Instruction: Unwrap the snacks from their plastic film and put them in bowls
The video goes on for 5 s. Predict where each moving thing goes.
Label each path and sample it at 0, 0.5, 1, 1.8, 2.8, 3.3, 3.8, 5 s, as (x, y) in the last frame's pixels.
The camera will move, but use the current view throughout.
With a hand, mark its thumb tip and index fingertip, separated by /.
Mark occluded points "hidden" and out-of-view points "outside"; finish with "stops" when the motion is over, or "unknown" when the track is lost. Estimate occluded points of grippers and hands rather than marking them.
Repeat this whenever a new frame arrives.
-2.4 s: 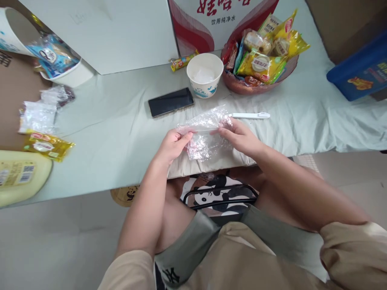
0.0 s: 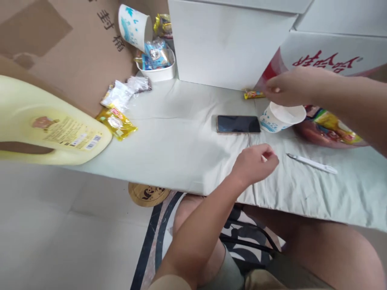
white and yellow snack packet: (117, 96) (117, 98) (132, 89) (303, 160) (281, 154) (260, 145) (271, 147) (261, 137)
clear plastic film: (117, 96) (117, 98) (132, 90) (298, 168) (280, 154) (260, 145) (271, 147) (262, 138)
white utility knife: (312, 164) (312, 164) (312, 164) (312, 164) (312, 164) (315, 160) (299, 161) (286, 161)
right hand: (264, 96)/(265, 100) (134, 108)/(119, 101) (132, 97)/(127, 88) (306, 151)/(294, 150) (304, 156)/(296, 157) (306, 152)/(301, 149) (316, 161)/(297, 157) (285, 160)/(282, 158)

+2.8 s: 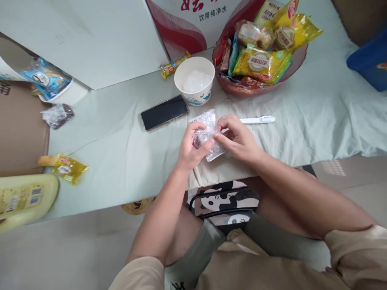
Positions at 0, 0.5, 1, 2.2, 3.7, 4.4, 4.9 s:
white and yellow snack packet: (207, 134) (193, 129) (202, 128) (186, 123) (199, 142) (203, 151) (200, 147)
clear plastic film: (206, 134) (194, 129) (202, 128) (189, 123) (212, 151) (209, 150) (213, 146)
white utility knife: (254, 120) (249, 121) (219, 136) (216, 137) (236, 119) (243, 121) (243, 121)
left hand: (213, 140)/(205, 130) (195, 133)/(192, 127) (201, 135)/(201, 130) (187, 130)/(168, 120) (198, 138)/(181, 124) (190, 130)/(191, 134) (200, 144)/(186, 146)
right hand: (211, 135)/(216, 134) (228, 121)/(225, 119) (214, 138)/(210, 137) (211, 139)/(211, 137) (234, 127)/(233, 122) (222, 134)/(227, 145) (237, 123)/(239, 117)

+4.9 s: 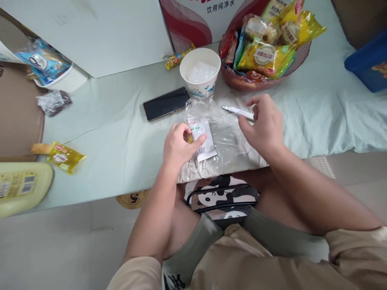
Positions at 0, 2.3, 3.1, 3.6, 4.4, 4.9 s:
white and yellow snack packet: (202, 139) (251, 30) (251, 33) stops
clear plastic film: (215, 139) (200, 132) (203, 134) (194, 138) (202, 140) (199, 143)
left hand: (202, 136)/(188, 137) (170, 119)/(172, 122) (169, 119)/(173, 122) (168, 126)/(163, 127) (171, 134)/(170, 130) (169, 133)/(167, 131)
right hand: (240, 115)/(242, 109) (234, 38)/(251, 29) (221, 64)/(211, 60) (217, 154)/(197, 134) (237, 112)/(236, 112) (237, 112)/(236, 118)

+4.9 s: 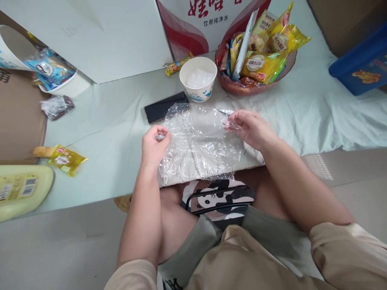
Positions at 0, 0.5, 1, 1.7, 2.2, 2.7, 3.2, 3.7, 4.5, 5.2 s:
clear plastic film: (198, 143) (197, 144) (207, 140) (199, 146) (203, 149) (200, 150) (203, 140) (187, 152) (194, 159) (206, 139)
left hand: (169, 135)/(168, 133) (168, 135)/(166, 133) (167, 135)/(165, 133) (163, 136)/(161, 133) (177, 147)/(177, 149) (163, 125)/(161, 132) (171, 140)/(161, 122) (176, 146)/(176, 132) (185, 146)/(187, 130) (200, 136)/(200, 134)
right hand: (233, 113)/(233, 119) (228, 123)/(236, 113) (263, 99)/(271, 99) (218, 162)/(209, 141) (229, 139)/(229, 142) (234, 133)/(236, 120) (235, 135)/(243, 105) (255, 117)/(255, 115) (212, 164)/(205, 145) (213, 132)/(216, 137)

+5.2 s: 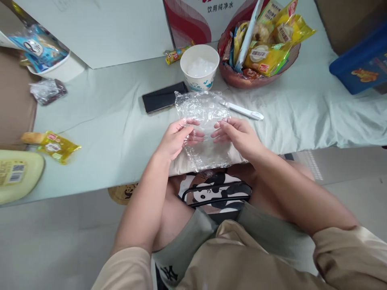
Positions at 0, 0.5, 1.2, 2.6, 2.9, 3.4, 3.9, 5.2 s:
clear plastic film: (204, 130) (203, 133) (205, 139) (204, 135) (204, 130) (211, 122) (207, 132) (199, 73)
left hand: (198, 127)/(199, 126) (193, 131)/(194, 125) (185, 122)/(188, 136) (182, 125)/(182, 125) (192, 135)/(186, 116) (204, 131)/(198, 121) (205, 134)/(209, 128) (192, 120)/(190, 121)
right hand: (212, 122)/(215, 129) (214, 129)/(209, 117) (219, 122)/(222, 129) (224, 120)/(222, 122) (217, 131)/(225, 110) (218, 126)/(227, 128) (206, 136)/(218, 124) (179, 47)/(190, 59)

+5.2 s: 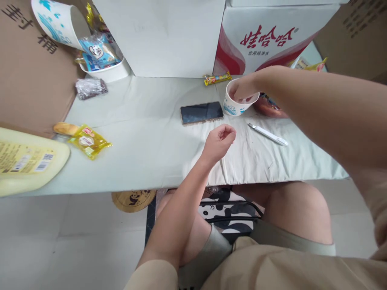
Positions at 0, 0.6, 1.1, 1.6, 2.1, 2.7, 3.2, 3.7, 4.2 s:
dark brown snack in plastic film: (91, 88) (91, 88) (91, 88) (91, 91) (186, 101) (230, 123) (242, 122) (240, 134) (228, 137)
left hand: (235, 134)/(235, 135) (226, 130)/(226, 137) (138, 131)/(145, 121) (128, 133)/(131, 134) (155, 123)/(157, 128) (243, 125)/(229, 116) (250, 124)/(242, 119) (247, 134)/(231, 119) (224, 131)/(220, 122)
right hand: (230, 74)/(237, 85) (215, 127)/(237, 137) (132, 115)/(134, 115) (112, 106)/(95, 98) (194, 118)/(185, 108) (268, 138)/(266, 129) (268, 137)/(261, 146) (262, 137)/(258, 127) (265, 137)/(260, 139)

